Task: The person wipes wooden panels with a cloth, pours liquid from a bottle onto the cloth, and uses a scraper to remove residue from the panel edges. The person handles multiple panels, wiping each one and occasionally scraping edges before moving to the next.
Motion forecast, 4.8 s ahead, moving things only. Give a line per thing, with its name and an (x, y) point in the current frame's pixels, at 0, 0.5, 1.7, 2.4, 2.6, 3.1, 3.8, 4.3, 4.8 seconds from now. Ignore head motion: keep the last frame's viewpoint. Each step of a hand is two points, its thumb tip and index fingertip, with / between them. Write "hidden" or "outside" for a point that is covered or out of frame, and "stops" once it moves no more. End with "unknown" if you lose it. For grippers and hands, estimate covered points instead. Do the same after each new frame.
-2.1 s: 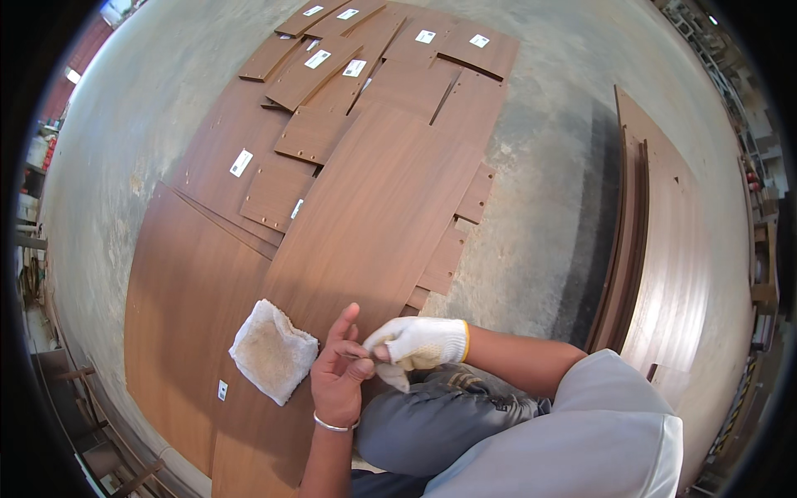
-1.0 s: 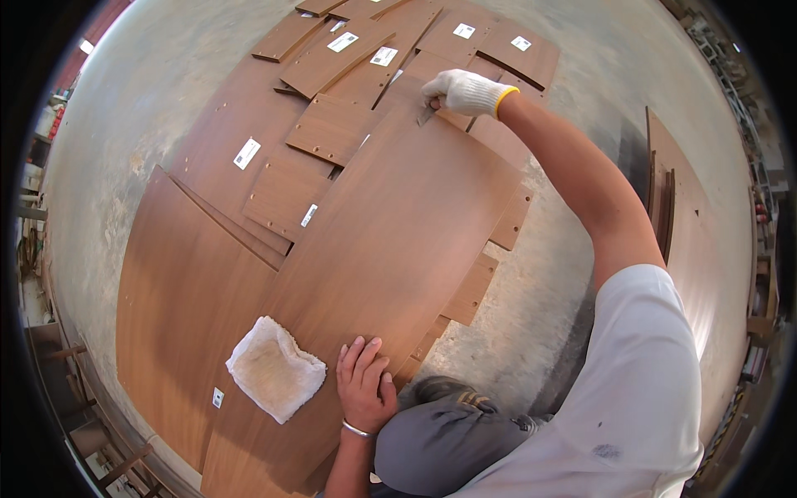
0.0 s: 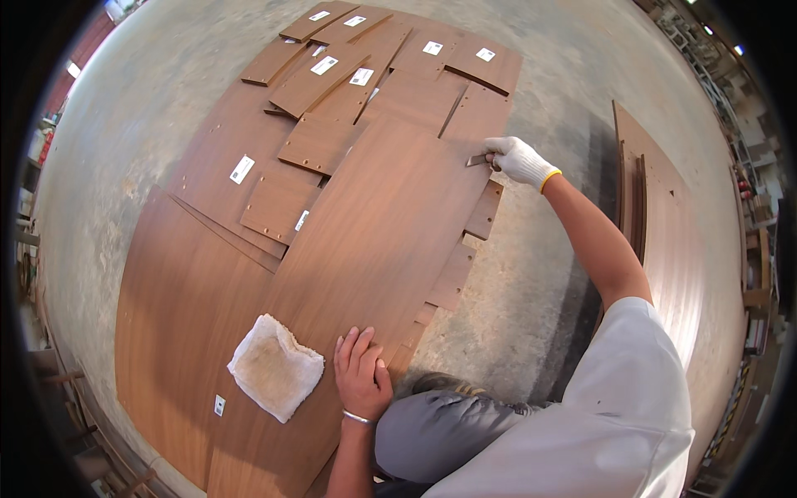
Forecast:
small metal scraper blade: (477, 159) (485, 165) (400, 320) (344, 436) (310, 462) (232, 423) (288, 458) outside (312, 491)
left hand: (379, 360)/(379, 350) (377, 362)/(377, 351) (327, 439)/(330, 434) (309, 487)/(296, 478) (329, 489)/(305, 483) (329, 483)/(303, 479) (345, 491)/(330, 485) outside (315, 495)/(325, 495)
right hand: (494, 158)/(488, 159) (498, 170)/(498, 174) (413, 328)/(417, 322) (356, 436)/(361, 436) (313, 462)/(320, 461) (239, 422)/(235, 418) (291, 450)/(282, 456) outside (282, 413)/(269, 423)

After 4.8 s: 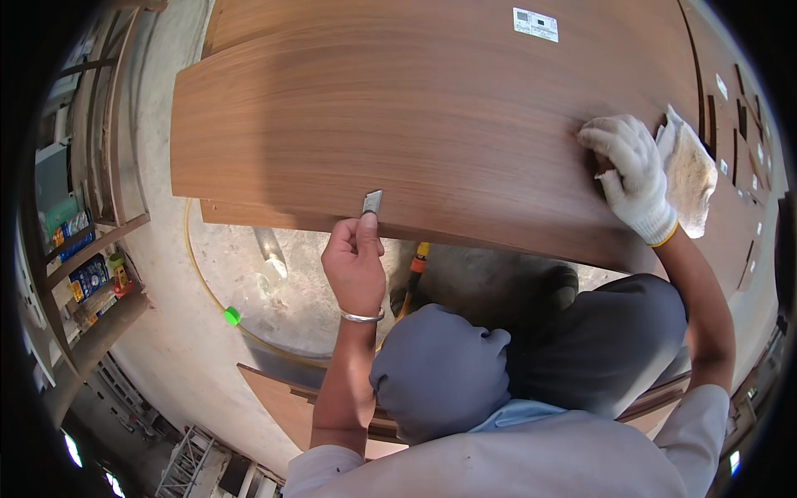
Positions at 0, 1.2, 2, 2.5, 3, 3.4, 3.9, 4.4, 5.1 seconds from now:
small metal scraper blade: (371, 205) (388, 206) (365, 207) (397, 211) (385, 207) (401, 211) (413, 214) (462, 228) (448, 223)
left hand: (368, 215)/(374, 230) (382, 216)/(385, 227) (359, 215)/(363, 223) (389, 219)/(388, 226) (377, 216)/(378, 224) (396, 221)/(394, 228) (410, 224)/(406, 229) (450, 234)/(441, 240) (443, 233)/(433, 244)

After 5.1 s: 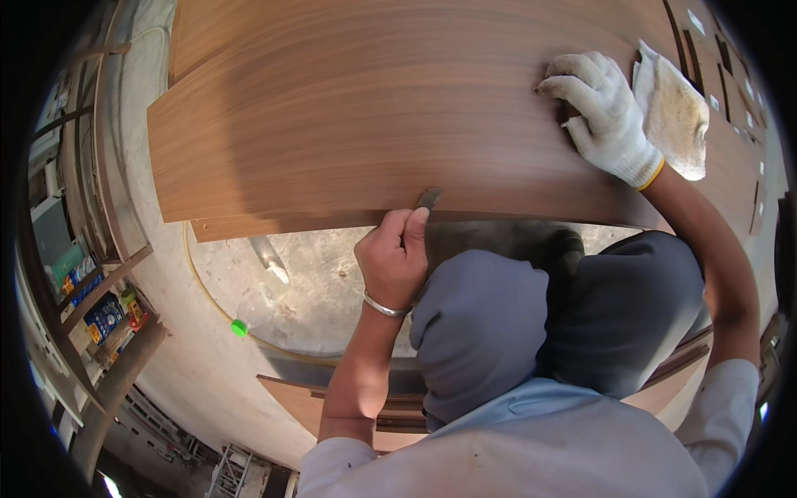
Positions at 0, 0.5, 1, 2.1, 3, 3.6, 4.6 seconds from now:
small metal scraper blade: (428, 200) (465, 200) (482, 206) (242, 232) (192, 204) (177, 210) (211, 206)
left hand: (425, 211)/(417, 225) (458, 211)/(445, 224) (478, 219)/(462, 232) (243, 232)/(248, 238) (187, 209)/(199, 217) (176, 210)/(187, 221) (207, 209)/(216, 221)
right hand: (580, 109)/(554, 88) (576, 108)/(551, 87) (573, 109)/(552, 88) (597, 116)/(572, 86) (612, 118)/(586, 91) (608, 119)/(581, 92) (592, 121)/(572, 91)

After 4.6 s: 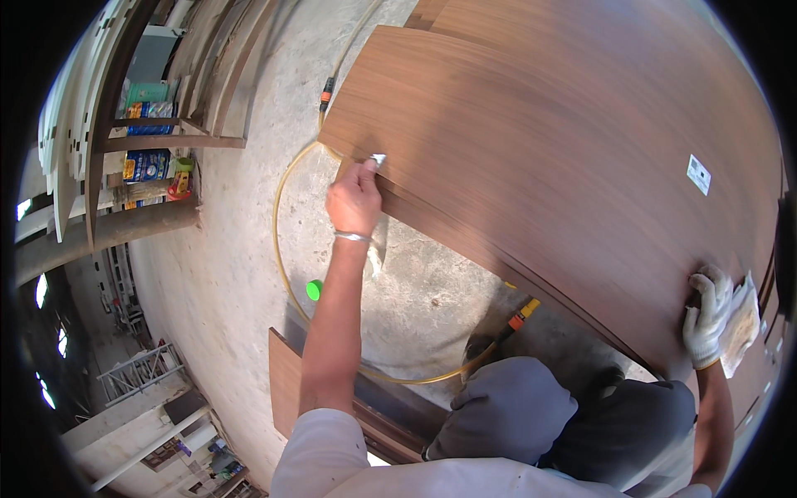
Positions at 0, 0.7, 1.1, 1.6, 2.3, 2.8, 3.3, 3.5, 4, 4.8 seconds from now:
small metal scraper blade: (376, 162) (389, 168) (412, 180) (432, 196) (463, 215) (496, 240) (517, 255) (517, 255) (519, 255) (436, 291)
stained white cloth: (740, 324) (740, 324) (740, 324) (740, 324) (740, 324) (740, 324) (740, 324) (740, 324) (735, 313) (728, 298)
left hand: (373, 161)/(369, 177) (388, 169)/(384, 189) (411, 182)/(406, 201) (431, 197)/(425, 213) (466, 217)/(457, 229) (499, 242)/(487, 253) (520, 259)/(508, 267) (534, 297)/(522, 301) (514, 260)/(515, 254) (439, 291)/(432, 295)
right hand: (696, 306)/(699, 281) (696, 307)/(698, 281) (697, 309)/(699, 280) (695, 307)/(698, 280) (697, 307)/(699, 280) (697, 307)/(698, 280) (697, 307)/(698, 281) (696, 306)/(698, 281) (696, 305)/(699, 280) (716, 328)/(744, 294)

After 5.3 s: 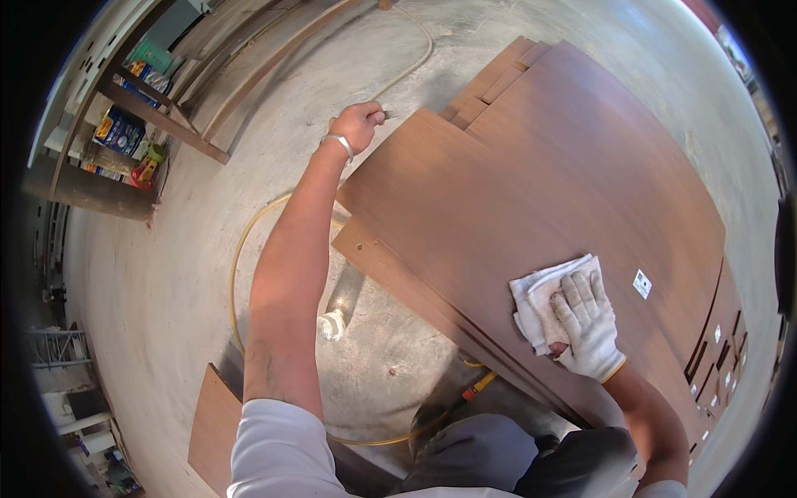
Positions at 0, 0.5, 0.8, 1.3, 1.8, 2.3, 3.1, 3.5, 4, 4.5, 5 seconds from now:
small metal scraper blade: (385, 116) (433, 104) (428, 107) (381, 155) (383, 150) (315, 227) (398, 364) stops
stained white cloth: (554, 303) (556, 298) (554, 295) (556, 294) (554, 295) (554, 300) (561, 315) (553, 304) (621, 295) (554, 287) (545, 293)
clear plastic bottle with green cap: (329, 326) (329, 326) (329, 326) (329, 326) (329, 326) (329, 326) (329, 326) (318, 329) (319, 317) (479, 308) (514, 361)
left hand: (381, 115)/(380, 125) (427, 100)/(411, 108) (420, 103)/(404, 109) (374, 152)/(360, 156) (376, 148)/(361, 153) (308, 229)/(306, 236) (323, 355)/(307, 346) (328, 328)/(301, 311) (340, 309)/(315, 293) (413, 279)/(422, 251) (429, 280)/(446, 271)
right hand: (561, 346)/(567, 299) (557, 349)/(561, 306) (560, 347)/(561, 307) (560, 345)/(564, 306) (555, 339)/(565, 302) (559, 340)/(566, 299) (591, 349)/(598, 299) (584, 300)/(603, 270) (634, 303)/(623, 264) (569, 287)/(551, 263) (579, 279)/(539, 260)

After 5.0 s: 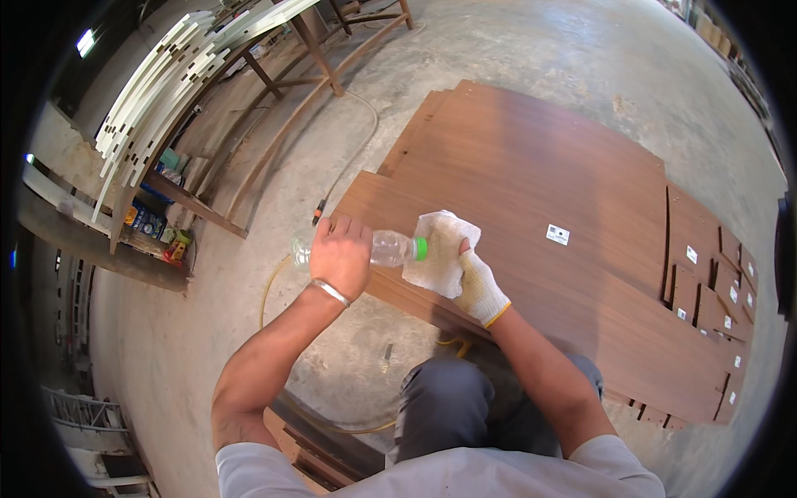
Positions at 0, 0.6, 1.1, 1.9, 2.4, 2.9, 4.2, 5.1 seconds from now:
stained white cloth: (441, 251) (422, 282) (512, 215) (354, 180) (359, 178) (321, 223) (389, 284) (530, 341)
clear plastic bottle with green cap: (364, 249) (327, 326) (327, 345) stops
left hand: (353, 250)/(359, 242) (348, 330)/(330, 325) (395, 360)/(387, 350) (493, 303)/(494, 277) (493, 304)/(495, 280) (487, 308)/(487, 300) (463, 342)/(473, 329) (429, 256)/(425, 230)
right hand: (466, 238)/(440, 237) (463, 256)/(433, 257) (507, 243)/(506, 218) (353, 193)/(345, 187) (351, 194)/(349, 191) (324, 242)/(320, 241) (400, 306)/(388, 298) (541, 378)/(530, 364)

